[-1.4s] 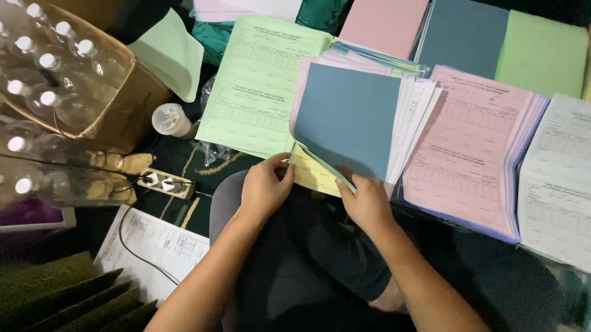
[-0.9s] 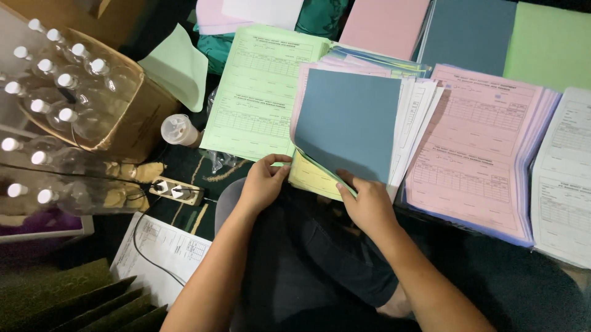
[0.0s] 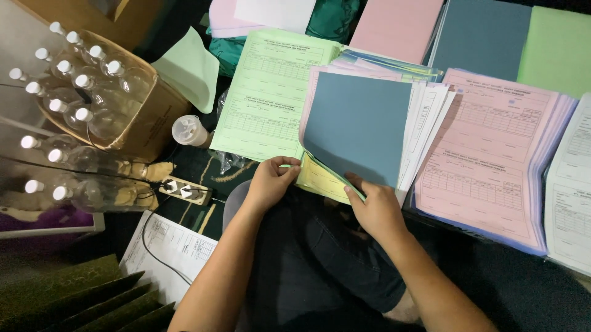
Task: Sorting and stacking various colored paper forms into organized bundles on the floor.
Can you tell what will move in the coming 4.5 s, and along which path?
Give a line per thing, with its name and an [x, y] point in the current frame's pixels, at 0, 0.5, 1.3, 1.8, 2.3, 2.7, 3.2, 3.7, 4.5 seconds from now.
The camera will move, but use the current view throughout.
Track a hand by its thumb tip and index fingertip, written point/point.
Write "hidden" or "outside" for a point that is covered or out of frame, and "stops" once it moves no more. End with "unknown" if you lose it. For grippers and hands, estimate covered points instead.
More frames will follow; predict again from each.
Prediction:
bundle of colored forms with blue cover sheet: [360, 131] [354, 127] [248, 49] [253, 94] [257, 94] [246, 94] [249, 96] [275, 83] outside
left hand: [296, 172]/[297, 166] [304, 180]/[305, 175] [207, 169]/[222, 148] [202, 156]/[210, 154] [198, 159]/[208, 155] [200, 156]/[205, 155] [225, 165]/[221, 160] [235, 131]/[237, 117] [548, 277]/[528, 253]
right hand: [347, 187]/[346, 179] [339, 188]/[346, 178] [269, 115]/[268, 108] [261, 149]/[265, 143] [263, 153]/[268, 146] [259, 152]/[265, 145] [266, 157]/[258, 146] [280, 133]/[285, 136] outside

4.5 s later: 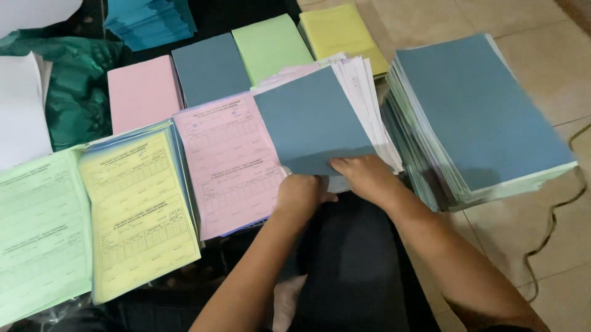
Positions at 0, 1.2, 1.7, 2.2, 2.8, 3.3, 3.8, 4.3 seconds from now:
bundle of colored forms with blue cover sheet: [316, 120] [320, 120] [296, 120] [207, 151] [204, 170] [199, 168] stops
left hand: [332, 200]/[315, 193] [322, 192]/[312, 189] [277, 186]/[276, 186] [216, 234]/[210, 229] [209, 226]/[211, 223] [212, 217]/[211, 211] [214, 222]/[212, 218] [207, 226]/[205, 222]
right hand: [344, 167]/[331, 157] [352, 168]/[343, 166] [348, 161]/[364, 159] [250, 193]/[234, 186] [242, 213]/[244, 202] [237, 214]/[251, 203] [240, 217]/[250, 201] [246, 216]/[252, 202]

